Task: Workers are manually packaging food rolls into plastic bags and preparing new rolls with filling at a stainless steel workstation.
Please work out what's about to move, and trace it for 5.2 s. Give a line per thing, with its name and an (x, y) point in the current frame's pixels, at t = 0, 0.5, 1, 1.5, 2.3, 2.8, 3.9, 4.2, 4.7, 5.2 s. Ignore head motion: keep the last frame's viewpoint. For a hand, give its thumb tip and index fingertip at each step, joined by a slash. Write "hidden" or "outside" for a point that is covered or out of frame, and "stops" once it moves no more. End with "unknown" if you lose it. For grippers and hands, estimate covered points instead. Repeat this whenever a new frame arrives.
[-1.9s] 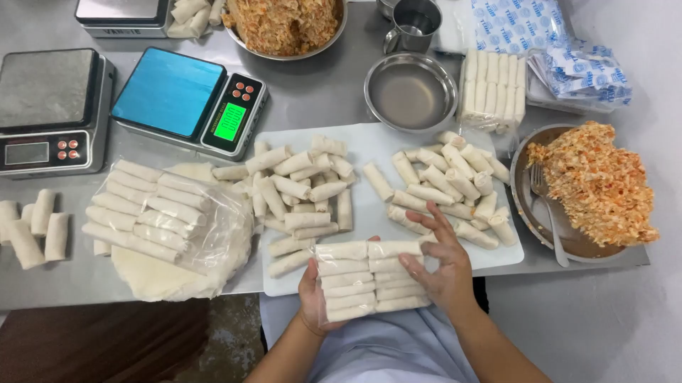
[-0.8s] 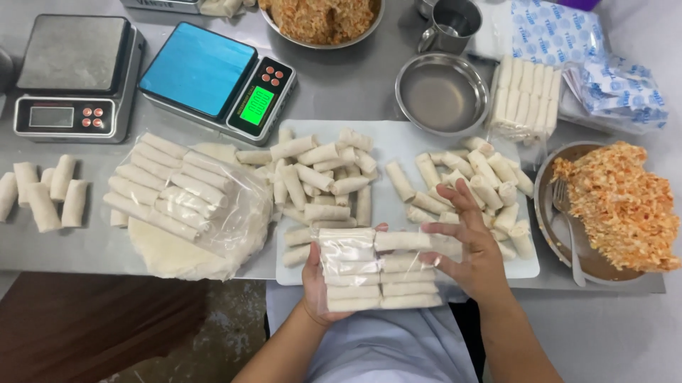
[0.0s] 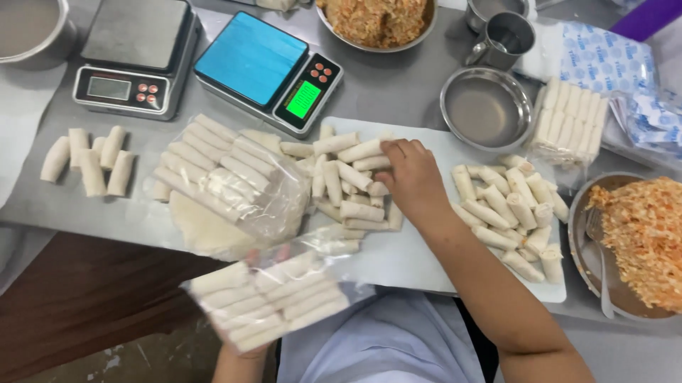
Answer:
clear plastic bag of rolls: (271, 298) (250, 277) (269, 270) (302, 268) (242, 54) (255, 61) stops
white spring roll: hidden (395, 173) (395, 198) (448, 216) (425, 141) (401, 146) (282, 55) stops
spring roll with loose wrapper: hidden hidden hidden hidden hidden hidden (335, 252) (385, 275) (414, 272) (410, 270)
left hand: (217, 270)/(280, 240) (187, 283)/(216, 245) (220, 277)/(279, 239) (218, 246)/(296, 215) (213, 37)/(214, 35) (349, 127)/(364, 87) (325, 251)/(331, 245) (377, 274)/(372, 264) (400, 278)/(409, 271) (394, 271)/(402, 266)
right hand: (377, 173)/(382, 146) (405, 168)/(402, 160) (399, 218)/(402, 191) (468, 184)/(450, 202) (431, 137)/(423, 124) (389, 180)/(399, 146) (311, 81)/(301, 41) (399, 300)/(397, 253) (417, 286)/(423, 274) (421, 275)/(419, 265)

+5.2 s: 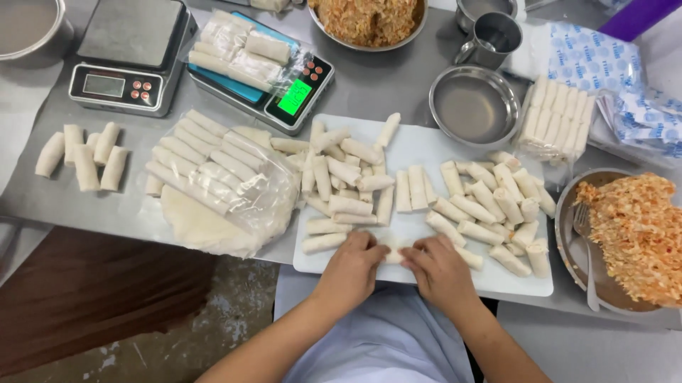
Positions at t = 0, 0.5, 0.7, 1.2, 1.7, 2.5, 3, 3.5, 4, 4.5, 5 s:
white spring roll: hidden hidden hidden hidden hidden hidden hidden hidden hidden (363, 130) (352, 102)
left hand: (378, 257)/(387, 252) (386, 267)/(396, 257) (387, 269)/(397, 257) (388, 276)/(398, 269) (381, 277)/(399, 264) (383, 241)/(391, 239) (382, 242)/(393, 234) (338, 240)/(343, 232) (341, 242)/(336, 213) (336, 243)/(337, 219) (335, 243)/(337, 219)
right hand: (405, 260)/(403, 251) (454, 130)/(479, 125) (459, 169)/(464, 131) (398, 283)/(383, 228) (397, 285)/(405, 266) (412, 248)/(409, 240) (419, 249)/(413, 240) (429, 197)/(456, 172) (373, 170)/(374, 162) (347, 146)/(357, 109) (347, 97)/(340, 81)

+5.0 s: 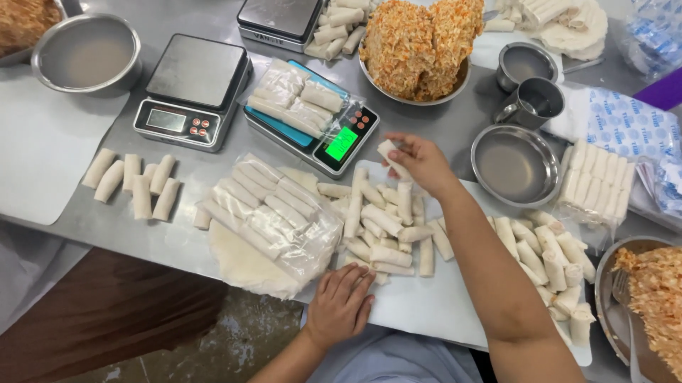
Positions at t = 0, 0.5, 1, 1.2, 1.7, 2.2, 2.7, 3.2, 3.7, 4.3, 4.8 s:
clear plastic bag of rolls: (266, 209) (266, 209) (266, 209) (266, 209) (267, 207) (316, 180) (409, 139) (415, 136) stops
white spring roll: (322, 97) (322, 97) (322, 97) (322, 97) (322, 97) (322, 97) (322, 97) (322, 97) (322, 97) (322, 97) (344, 105)
white spring roll: hidden hidden hidden hidden hidden hidden hidden hidden (326, 194) (341, 198) (342, 229)
left hand: (371, 297)/(374, 273) (369, 295)/(374, 276) (357, 299)/(374, 285) (320, 252)/(309, 229) (251, 255)/(220, 229) (261, 271)/(230, 219) (312, 257)/(305, 241) (361, 246)/(352, 219) (330, 207)/(325, 185) (348, 213)/(340, 195) (350, 235)/(348, 216)
right hand: (389, 153)/(384, 137) (376, 196)/(377, 195) (288, 135)/(304, 61) (405, 145)/(379, 138) (312, 174)/(317, 178) (349, 174)/(335, 169) (415, 150)/(414, 133) (423, 248)/(421, 232) (430, 224)/(446, 197) (360, 148)/(353, 116) (297, 122)/(328, 90)

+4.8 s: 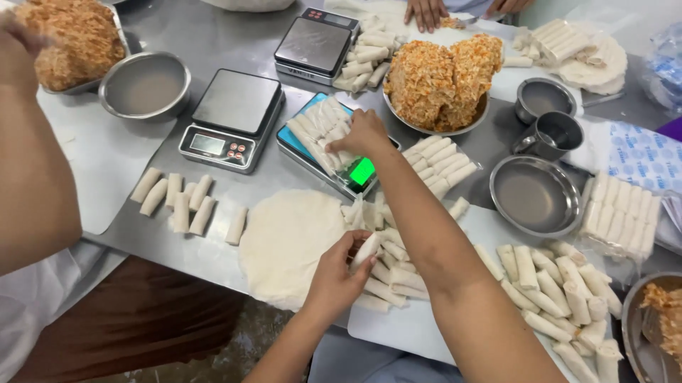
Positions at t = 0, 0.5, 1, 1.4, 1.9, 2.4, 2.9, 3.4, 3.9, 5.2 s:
clear plastic bag of rolls: (323, 133) (331, 137) (323, 127) (309, 115) (313, 125) stops
white spring roll: (369, 134) (389, 143) hidden hidden hidden hidden hidden hidden hidden hidden
white spring roll: hidden hidden hidden hidden hidden hidden hidden hidden (357, 139) (376, 189)
left hand: (373, 258)/(371, 239) (381, 258)/(375, 231) (382, 261)/(377, 233) (385, 257)/(381, 227) (296, 160)/(303, 126) (297, 159)/(304, 127) (299, 149)/(301, 128) (301, 148)/(302, 133) (311, 154)/(308, 122) (365, 179)/(371, 173)
right hand: (325, 149)/(354, 121) (390, 128)/(383, 121) (353, 116)/(355, 112) (347, 132)/(355, 138) (341, 135)/(351, 135) (352, 141)/(351, 133) (329, 153)/(334, 143) (329, 160)/(331, 147) (373, 138)/(373, 138) (414, 185)/(412, 180)

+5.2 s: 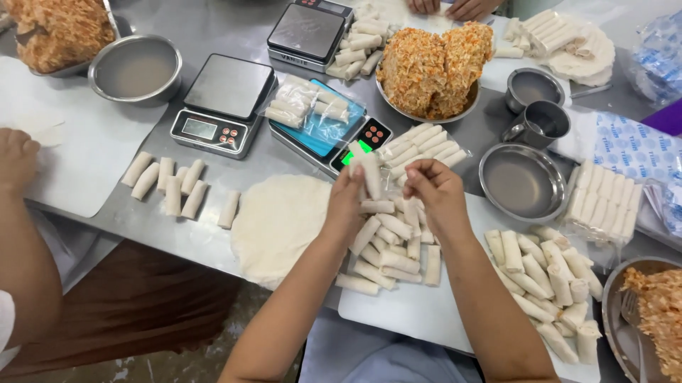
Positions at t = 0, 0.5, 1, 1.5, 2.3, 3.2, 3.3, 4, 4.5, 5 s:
white spring roll: (371, 176) (317, 186) (341, 182) (365, 137) hidden hidden hidden hidden hidden hidden
white spring roll: hidden (400, 184) (354, 176) (375, 130) hidden hidden hidden hidden hidden hidden
white spring roll: hidden hidden hidden hidden hidden (446, 172) (457, 170) (375, 102) (333, 96) (332, 81)
left hand: (360, 165)/(367, 160) (309, 172)/(322, 164) (332, 170)/(340, 162) (320, 163)/(307, 131) (373, 245)/(367, 222) (376, 239)/(385, 222) (375, 241)/(382, 227) (375, 259)/(381, 238) (377, 249)/(382, 234) (384, 241)/(386, 226)
right hand: (408, 171)/(407, 166) (394, 190)/(398, 177) (349, 187)/(354, 163) (368, 139)/(376, 124) (389, 219)/(387, 202) (449, 174)/(450, 157) (460, 171)/(458, 150) (356, 117)/(364, 105) (342, 101)/(337, 77) (340, 92)/(342, 78)

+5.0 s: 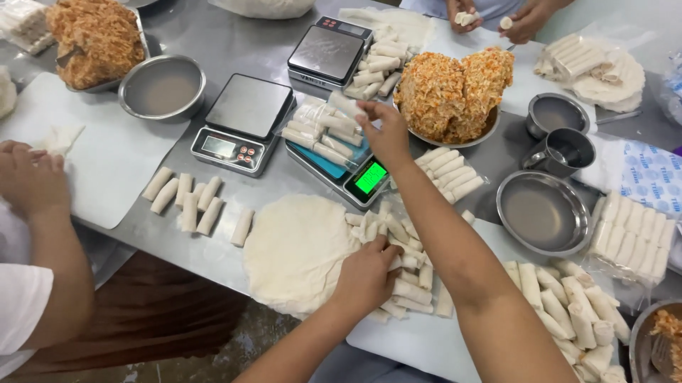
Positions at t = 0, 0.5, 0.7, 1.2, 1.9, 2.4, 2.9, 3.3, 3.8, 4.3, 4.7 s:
white spring roll: (346, 106) (337, 127) stops
left hand: (397, 271)/(398, 255) (409, 278)/(406, 243) (421, 290)/(419, 262) (417, 312)/(421, 273) (393, 313)/(393, 294) (461, 307)/(507, 267) (423, 247)/(414, 217) (472, 262)/(482, 227) (477, 209)/(472, 189) (386, 218)/(397, 191) (337, 241)/(338, 225)
right hand: (355, 117)/(357, 104) (419, 256)/(420, 237) (462, 260)/(465, 258) (389, 183)/(389, 173) (456, 307)/(447, 299) (572, 314)/(599, 309) (490, 343)/(533, 321) (500, 346)/(526, 330) (611, 292)/(656, 286) (424, 265)/(434, 237) (406, 237)/(410, 214)

